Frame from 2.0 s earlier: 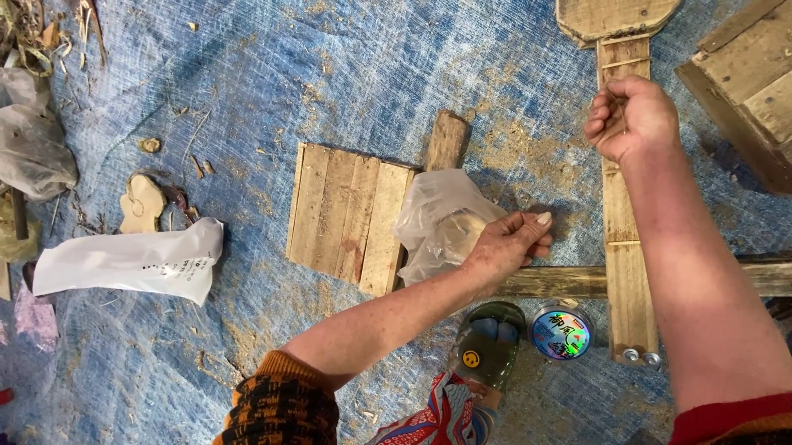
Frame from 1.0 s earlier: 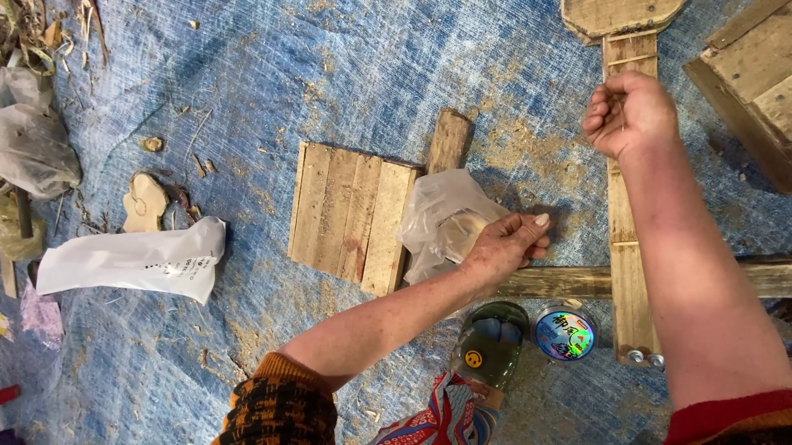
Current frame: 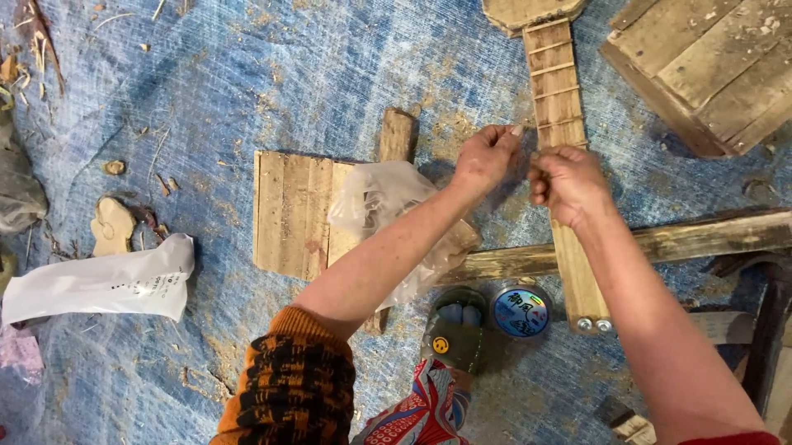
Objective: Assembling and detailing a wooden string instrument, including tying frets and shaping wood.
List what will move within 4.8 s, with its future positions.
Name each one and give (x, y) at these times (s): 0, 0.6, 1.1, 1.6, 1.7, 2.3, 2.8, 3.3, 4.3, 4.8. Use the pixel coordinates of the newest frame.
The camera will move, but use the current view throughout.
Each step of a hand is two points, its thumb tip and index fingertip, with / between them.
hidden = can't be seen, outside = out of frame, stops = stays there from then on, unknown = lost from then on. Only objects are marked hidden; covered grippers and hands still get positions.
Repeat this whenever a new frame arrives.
thin clear nylon string: hidden hidden hidden hidden hidden (561, 368) (560, 367) (565, 360) (572, 354) (567, 365)
left hand: (517, 133)/(519, 142) (527, 156)/(530, 158) (551, 225)/(554, 227) (555, 293)/(555, 284) (554, 299)/(552, 291) (554, 319)/(555, 310) stops
right hand: (535, 158)/(542, 156) (541, 191)/(542, 188) (567, 259)/(575, 260) (586, 348)/(592, 346) (588, 347)/(592, 349) (595, 346)/(594, 348) (596, 345)/(595, 348) (592, 344)/(591, 345) (593, 358)/(593, 356) (595, 355)/(596, 355)

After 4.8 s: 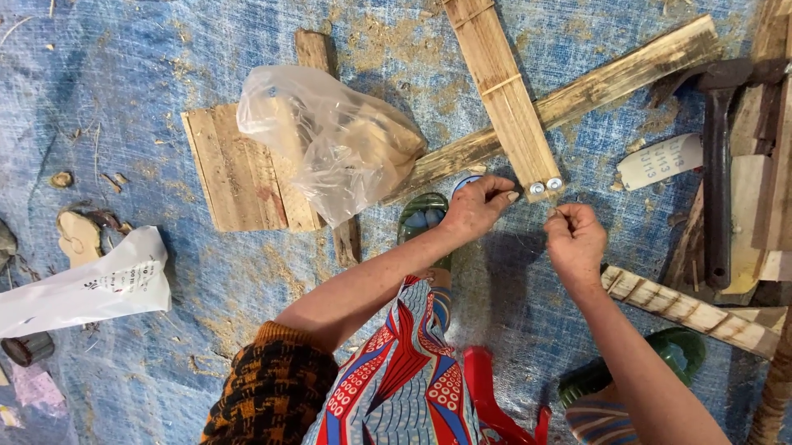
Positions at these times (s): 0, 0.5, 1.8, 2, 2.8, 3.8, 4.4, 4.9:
left hand: (511, 194)/(510, 187) (512, 197)/(511, 191) (505, 192)/(506, 186) (502, 191)/(502, 184) (527, 204)/(538, 185) (528, 205)/(534, 181) (503, 183)/(508, 164) (507, 197)/(519, 178)
right hand: (556, 216)/(557, 216) (557, 214)/(556, 215) (528, 188)/(530, 187) (543, 176)/(549, 176) (569, 197)/(568, 194) (548, 222)/(545, 226) (527, 186)/(527, 185) (576, 182)/(570, 179)

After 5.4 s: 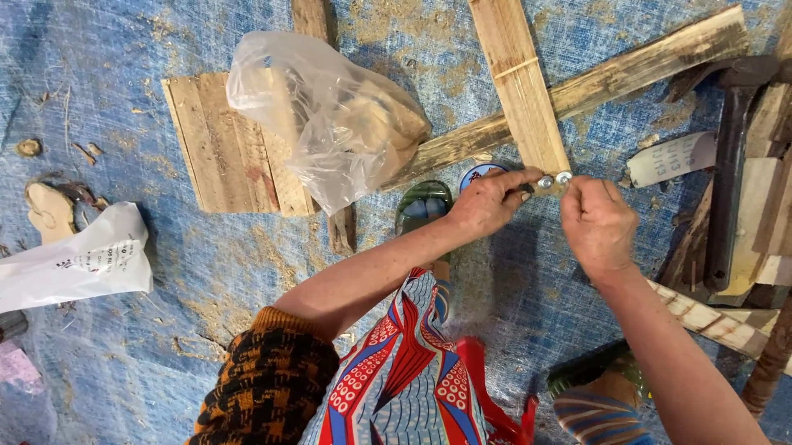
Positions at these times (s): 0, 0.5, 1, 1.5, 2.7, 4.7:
curved machete with long wooden handle: (770, 365) (770, 365) (770, 365) (770, 365) (770, 365) (786, 235)
left hand: (524, 195)/(538, 176) (524, 196)/(537, 175) (523, 195)/(534, 174) (509, 181)/(516, 161) (515, 198)/(522, 184) (517, 205)/(520, 203)
right hand: (573, 187)/(570, 185) (568, 202)/(565, 202) (534, 214)/(529, 214) (527, 176)/(528, 170) (548, 212)/(544, 213) (702, 244)/(728, 201)

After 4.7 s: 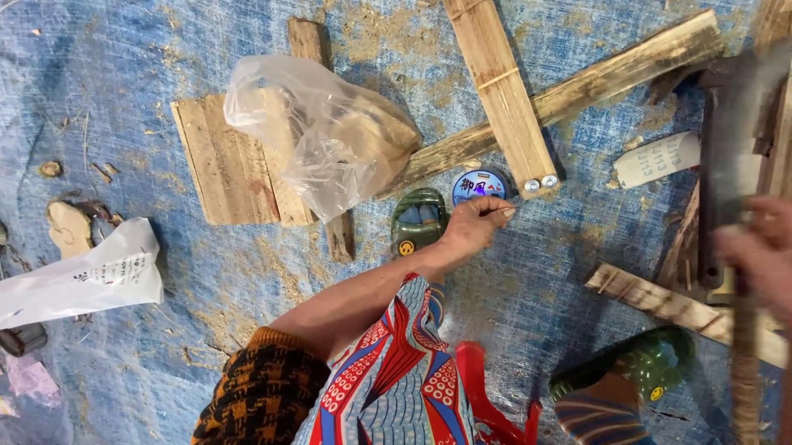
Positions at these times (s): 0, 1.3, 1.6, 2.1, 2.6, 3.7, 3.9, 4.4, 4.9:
curved machete with long wooden handle: (740, 235) (547, 245) (549, 244) (550, 244) (549, 244) (548, 246) (547, 252) hidden hidden
left hand: (508, 215)/(512, 212) (506, 218)/(510, 218) (506, 221)/(509, 220) (510, 226)/(515, 221) (514, 229)/(523, 224) (501, 201)/(505, 203) (503, 212)/(513, 215) (501, 212)/(502, 214) (495, 213)/(498, 214)
right hand: (691, 249)/(715, 206) (542, 229)/(524, 205) (544, 231)/(528, 206) (545, 228)/(530, 207) (544, 226)/(528, 212) (542, 230)/(530, 216) (537, 236)/(529, 220) unknown

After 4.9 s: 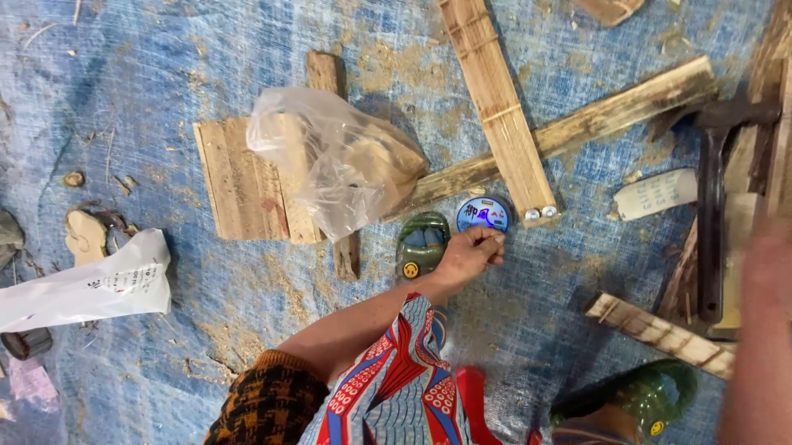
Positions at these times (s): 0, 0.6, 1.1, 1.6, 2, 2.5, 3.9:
wooden string instrument with octagonal body: (485, 68) (433, 23) (443, 19) (395, 38) outside hidden outside
left hand: (500, 239)/(503, 240) (482, 233)/(486, 232) (468, 221)/(471, 222) (422, 171)/(439, 162) (262, 226)/(365, 154) outside outside/(157, 396)
right hand: (757, 225)/(776, 210) (484, 159)/(525, 97) (507, 141)/(537, 91) (517, 177)/(540, 136) (500, 332)/(533, 313) outside (499, 351)/(520, 293)

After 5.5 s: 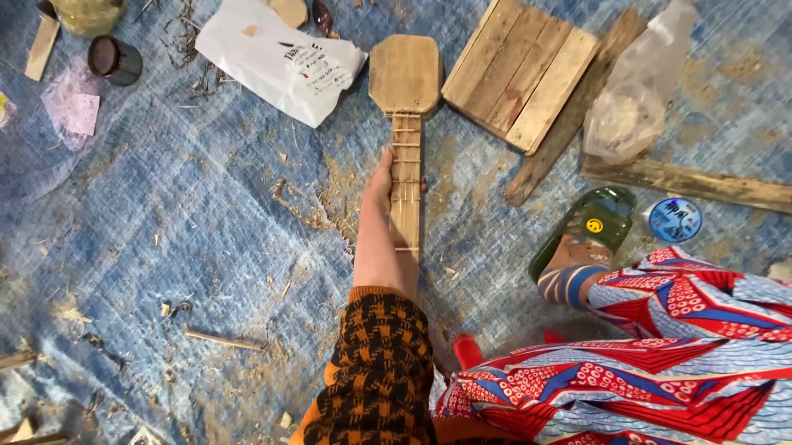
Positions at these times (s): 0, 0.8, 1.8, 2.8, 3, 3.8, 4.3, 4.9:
wooden string instrument with octagonal body: (406, 155) (396, 172) (572, 253) stops
fishing line spool with holographic label: (673, 219) (673, 219) (696, 249) outside outside hidden outside outside
left hand: (390, 145)/(410, 164) (395, 170)/(385, 174) outside outside outside outside outside outside

